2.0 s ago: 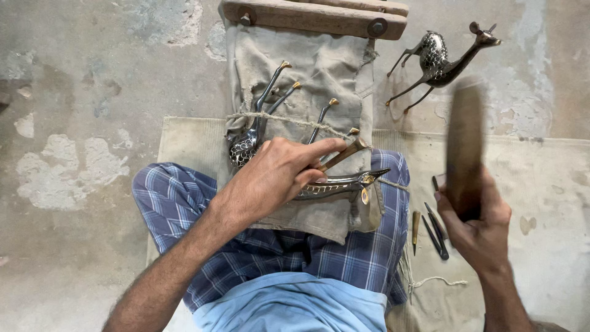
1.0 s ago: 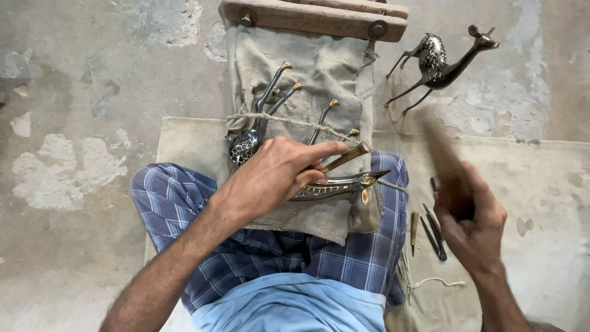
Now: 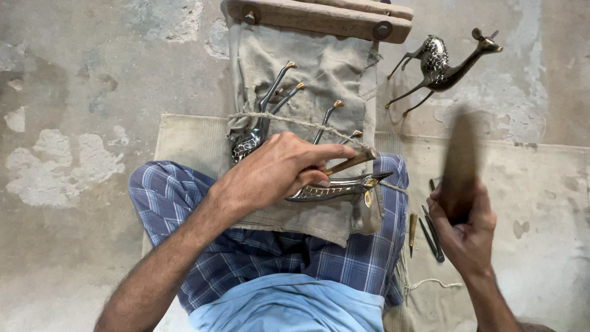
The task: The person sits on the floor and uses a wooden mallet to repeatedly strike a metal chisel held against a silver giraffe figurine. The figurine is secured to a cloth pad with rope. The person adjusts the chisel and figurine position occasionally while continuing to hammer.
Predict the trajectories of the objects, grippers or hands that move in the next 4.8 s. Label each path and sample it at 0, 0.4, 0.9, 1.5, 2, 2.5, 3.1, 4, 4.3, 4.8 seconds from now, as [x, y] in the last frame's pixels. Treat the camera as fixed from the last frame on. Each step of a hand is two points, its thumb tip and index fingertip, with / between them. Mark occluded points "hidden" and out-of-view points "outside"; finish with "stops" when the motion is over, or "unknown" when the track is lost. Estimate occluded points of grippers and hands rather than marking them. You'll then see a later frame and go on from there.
wooden mallet: [460, 168] [419, 179] [473, 166] [444, 180] [424, 180] [419, 176] [474, 164] [435, 177] [469, 172] [468, 174]
right hand: [436, 201]/[452, 173] [432, 207]/[443, 173] [435, 202]/[454, 180] [431, 208]/[442, 169] [429, 207]/[440, 171] [436, 204]/[447, 171] [441, 201]/[465, 176] [447, 200]/[461, 167] [453, 199]/[481, 167] [450, 201]/[480, 169]

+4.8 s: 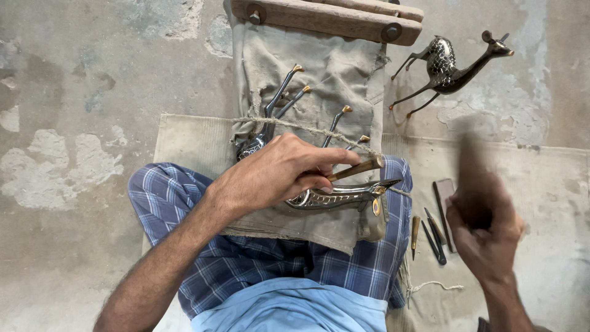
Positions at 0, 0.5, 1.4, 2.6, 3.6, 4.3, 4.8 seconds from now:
wooden mallet: [473, 177] [456, 179] [485, 165] [429, 184] [462, 194] [495, 181] [484, 190]
right hand: [453, 204]/[486, 173] [457, 206]/[479, 174] [462, 205]/[494, 172] [452, 207]/[460, 179] [447, 211]/[463, 176] [451, 203]/[468, 185] [459, 204]/[477, 193]

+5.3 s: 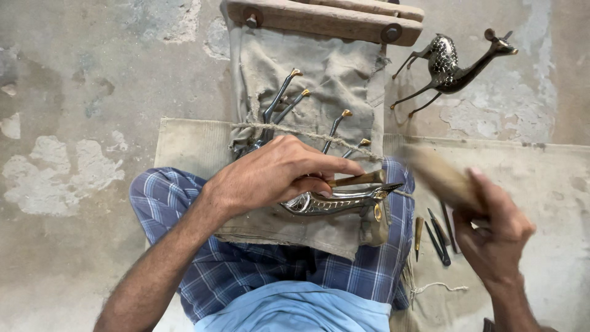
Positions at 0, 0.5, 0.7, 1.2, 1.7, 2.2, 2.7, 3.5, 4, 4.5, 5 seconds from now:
wooden mallet: [447, 183] [532, 175] [435, 188] [504, 168] [469, 196] [449, 183] [453, 169] [430, 179] [427, 179] [430, 185] [420, 173]
metal chisel: [356, 180] [356, 178] [354, 179] [353, 170] [353, 173] [357, 180] [355, 178] [350, 175] [351, 177] [352, 181] [319, 180]
left hand: [324, 191]/[358, 172] [324, 188]/[359, 170] [324, 187]/[359, 169] [326, 189]/[357, 156] [336, 197]/[360, 155] [340, 199]/[355, 164] [340, 197]/[355, 163] [339, 195]/[354, 160] [338, 195]/[353, 160] [337, 201]/[351, 167] [320, 191]/[317, 164]
right hand: [457, 197]/[474, 167] [465, 206]/[505, 173] [463, 208]/[466, 183] [456, 207]/[480, 182] [433, 234]/[458, 198] [421, 226]/[431, 205] [442, 211]/[470, 193] [461, 216]/[472, 187] [457, 211]/[467, 187] [455, 215]/[469, 190] [446, 213]/[462, 176]

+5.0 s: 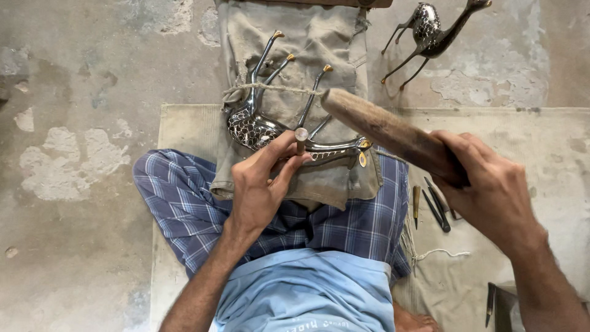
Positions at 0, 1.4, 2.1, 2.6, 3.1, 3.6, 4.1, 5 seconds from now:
wooden mallet: [401, 138] [408, 139] [401, 142] [403, 145] [401, 145] [422, 143] [421, 140] [408, 149]
metal chisel: [301, 145] [300, 150] [300, 152] [302, 150] [305, 150] [312, 149] stops
left hand: [303, 157]/[297, 128] [302, 158]/[295, 133] [303, 158]/[296, 134] [302, 158]/[299, 136] [299, 158]/[302, 135] [302, 165]/[309, 138] [302, 167]/[312, 137] [306, 168]/[321, 135]
right hand: [431, 176]/[438, 134] [447, 140]/[417, 117] [452, 154]/[438, 133] [449, 152]/[441, 128] [452, 152]/[445, 129] [443, 150]/[444, 122] [442, 158]/[446, 126] [447, 157]/[448, 124]

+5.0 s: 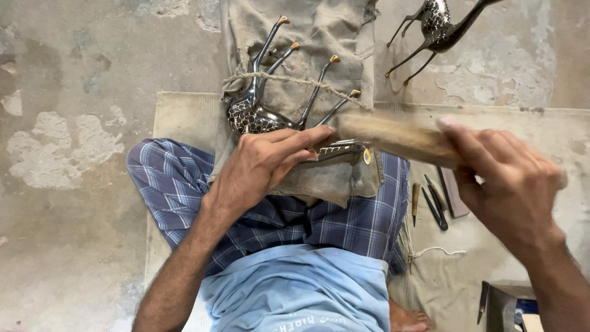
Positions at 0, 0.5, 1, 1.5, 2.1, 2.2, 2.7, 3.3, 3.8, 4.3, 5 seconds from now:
wooden mallet: [419, 144] [416, 146] [478, 124] [457, 135] [455, 147] [414, 148] [410, 145] [457, 138] [468, 152] [414, 160] [445, 115]
metal chisel: [325, 142] [327, 143] [336, 143] [337, 145] [336, 146] [335, 146] [335, 145] [339, 142] [338, 150] [335, 158] [331, 134]
left hand: [313, 161]/[332, 127] [313, 161]/[334, 128] [314, 163]/[335, 134] [315, 164]/[337, 133] [314, 164]/[335, 135] [314, 164]/[336, 134] [315, 163]/[339, 134] [315, 161]/[336, 132] [317, 165]/[339, 139] [313, 166]/[337, 148] [317, 158]/[334, 119]
right hand: [459, 153]/[465, 119] [455, 157]/[446, 128] [450, 157]/[467, 134] [456, 163]/[482, 129] [443, 160]/[460, 128] [449, 163]/[451, 139] [442, 161]/[445, 136] [448, 160]/[472, 125] [447, 167]/[475, 139] [454, 177]/[450, 144] [427, 181]/[442, 163]

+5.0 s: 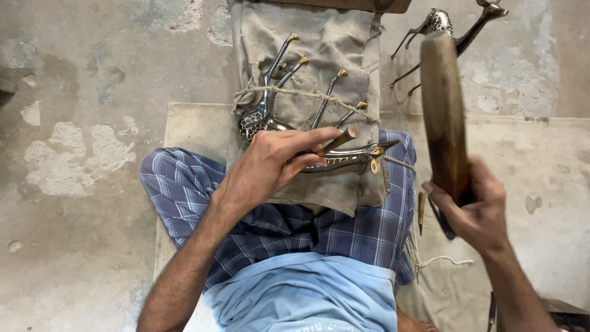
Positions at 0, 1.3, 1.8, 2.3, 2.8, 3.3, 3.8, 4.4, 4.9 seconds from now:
wooden mallet: [445, 124] [489, 118] [469, 129] [429, 142] [420, 114] [406, 54] [406, 49] [413, 55] [418, 39]
metal chisel: [336, 143] [338, 145] [336, 143] [299, 128] [299, 123] [298, 124] [300, 126] stops
left hand: [321, 166]/[338, 129] [322, 168]/[340, 130] [320, 164]/[339, 131] [302, 151]/[296, 113] [307, 150]/[294, 113] [308, 152]/[292, 114] [310, 155]/[297, 117] stops
right hand: [429, 189]/[443, 171] [464, 165]/[497, 123] [457, 173]/[483, 125] [457, 179]/[455, 123] [455, 138]/[427, 99] [462, 78]/[424, 23] [462, 90]/[424, 35] [469, 102]/[440, 28] [459, 101]/[447, 21]

